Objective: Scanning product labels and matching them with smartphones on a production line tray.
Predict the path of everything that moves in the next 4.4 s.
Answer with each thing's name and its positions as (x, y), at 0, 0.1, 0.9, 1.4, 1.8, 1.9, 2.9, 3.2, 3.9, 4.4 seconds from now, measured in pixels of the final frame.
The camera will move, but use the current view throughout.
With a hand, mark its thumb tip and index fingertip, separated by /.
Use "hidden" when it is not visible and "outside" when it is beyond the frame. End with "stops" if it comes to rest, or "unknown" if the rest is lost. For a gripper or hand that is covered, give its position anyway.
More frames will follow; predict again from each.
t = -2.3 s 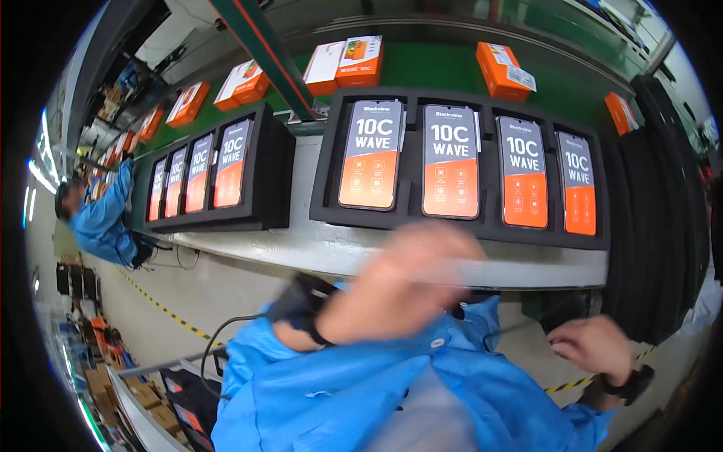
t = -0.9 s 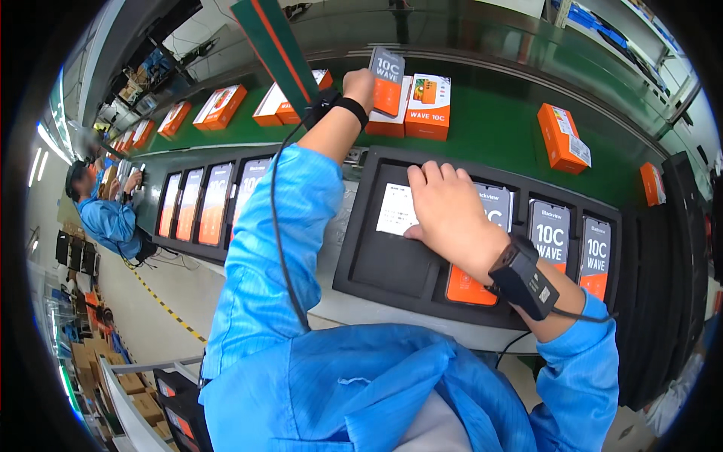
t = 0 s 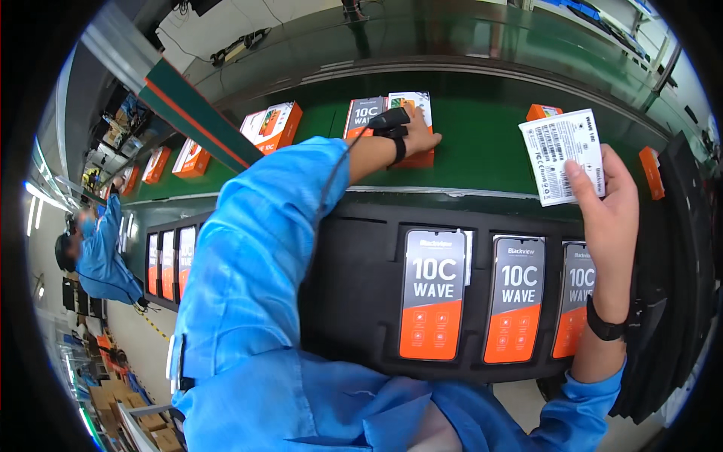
10C Wave smartphone: (433, 294) (433, 294) (433, 294) (433, 294) (433, 294) (433, 294) (433, 294) (384, 297) (292, 100) (288, 123)
white barcode label: (563, 157) (564, 158) (553, 162) (563, 155) (545, 136) (541, 125) (410, 141) stops
white barcode label: (468, 258) (468, 258) (468, 258) (468, 258) (468, 258) (468, 258) (468, 258) (468, 258) (363, 261) (345, 270)
orange phone box lid: (411, 127) (414, 123) (439, 99) (391, 122) (409, 118) (402, 110) (412, 137) stops
orange phone box base: (361, 130) (361, 130) (361, 130) (391, 155) (408, 121) (402, 113) (414, 136) stops
left hand: (436, 138)/(414, 108) (439, 135)/(419, 104) (445, 111)/(435, 81) (407, 127)/(401, 100) (401, 102)/(389, 87) (390, 95)/(380, 88) (319, 292)/(346, 282) (372, 267)/(385, 279) (275, 94)/(273, 95) (280, 111)/(276, 116)
right hand: (564, 166)/(564, 160) (569, 169)/(568, 164) (560, 175)/(558, 150) (567, 167)/(565, 143) (562, 139)/(553, 133) (555, 128)/(545, 123) (431, 152)/(420, 135) (456, 211)/(451, 207) (384, 281)/(386, 234) (360, 288)/(363, 258)

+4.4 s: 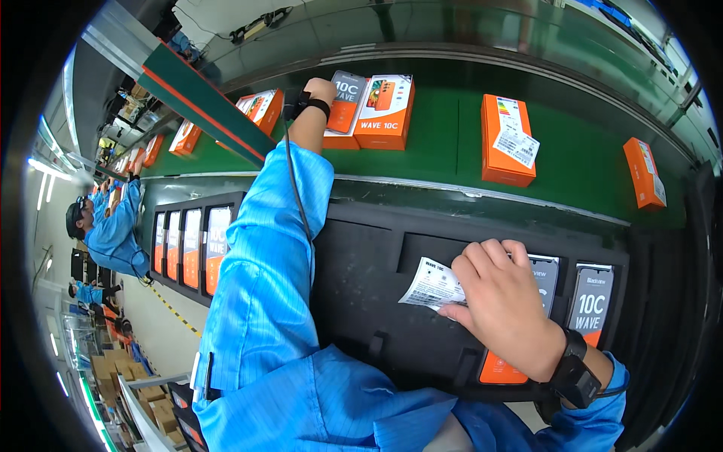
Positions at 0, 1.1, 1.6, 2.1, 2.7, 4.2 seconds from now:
10C Wave smartphone: (520, 322) (520, 322) (520, 322) (520, 322) (520, 322) (398, 254)
white barcode label: (435, 286) (406, 277) (450, 225) (500, 164) (423, 128) (423, 128)
orange phone box lid: (384, 111) (362, 104) (358, 101) (351, 105) (370, 119) (414, 123)
orange phone box base: (341, 130) (341, 130) (349, 130) (332, 111) (353, 123) (413, 125)
left hand: (332, 87)/(326, 93) (374, 115)/(365, 88) (382, 107)/(376, 84) (358, 88)/(370, 77) (362, 124)/(372, 118) (375, 206)/(406, 211)
right hand: (452, 308)/(465, 278) (422, 276)/(424, 261) (448, 229)/(453, 220) (485, 154)/(488, 153) (410, 104)/(415, 90) (542, 238)/(537, 224)

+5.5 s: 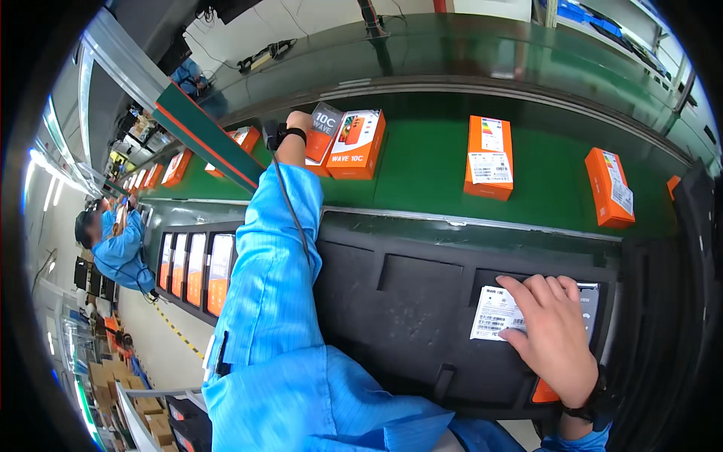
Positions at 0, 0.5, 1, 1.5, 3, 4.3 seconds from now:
10C Wave smartphone: (576, 333) (576, 333) (576, 333) (576, 333) (576, 333) (521, 299)
white barcode label: (497, 314) (475, 315) (452, 311) (435, 310) (361, 168) (361, 168)
orange phone box lid: (356, 144) (374, 146) (319, 123) (338, 139) (362, 161) (362, 161)
orange phone box base: (317, 162) (317, 162) (317, 162) (328, 166) (362, 163) (362, 163)
left hand: (307, 117)/(304, 121) (391, 147)/(371, 122) (328, 114)/(319, 106) (354, 138)/(338, 114) (332, 168)/(345, 162) (465, 320)/(473, 334)
right hand: (512, 334)/(511, 282) (488, 333)/(488, 282) (466, 328)/(464, 279) (447, 327)/(442, 281) (394, 134)/(403, 108) (538, 364)/(545, 339)

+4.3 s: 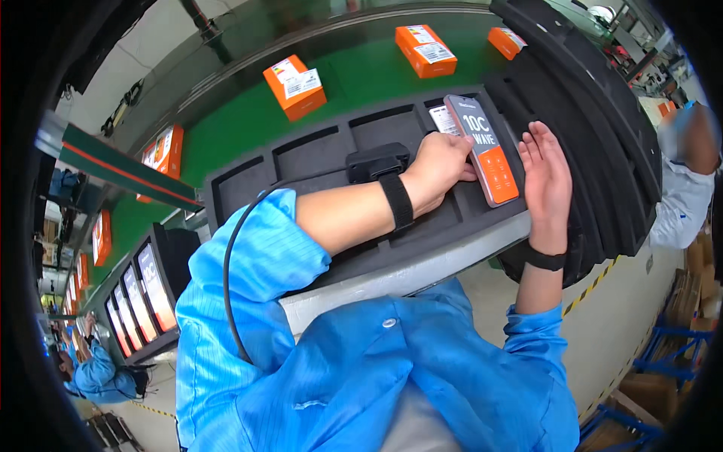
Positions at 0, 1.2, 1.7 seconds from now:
10C Wave smartphone: (482, 149) (373, 110) (76, 287)
white barcode label: (443, 119) hidden (345, 102)
left hand: (469, 140)/(480, 156) (285, 135)/(296, 144) (74, 282)/(79, 267)

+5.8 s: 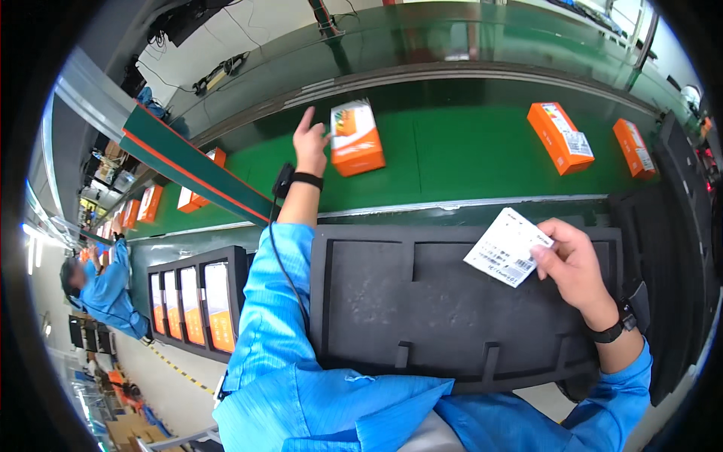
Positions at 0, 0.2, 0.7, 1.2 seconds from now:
white barcode label: (508, 246) (528, 207) (478, 142) (437, 112)
orange phone box lid: (356, 137) (393, 137) (391, 129) (312, 147)
orange phone box base: (357, 142) (377, 145) (374, 137) (259, 174)
left hand: (329, 125)/(324, 111) (360, 141)/(348, 122) (416, 160)/(447, 124) (329, 156)/(266, 148)
right hand: (533, 252)/(529, 245) (553, 213)/(547, 204) (499, 140)/(496, 136) (452, 110)/(452, 111)

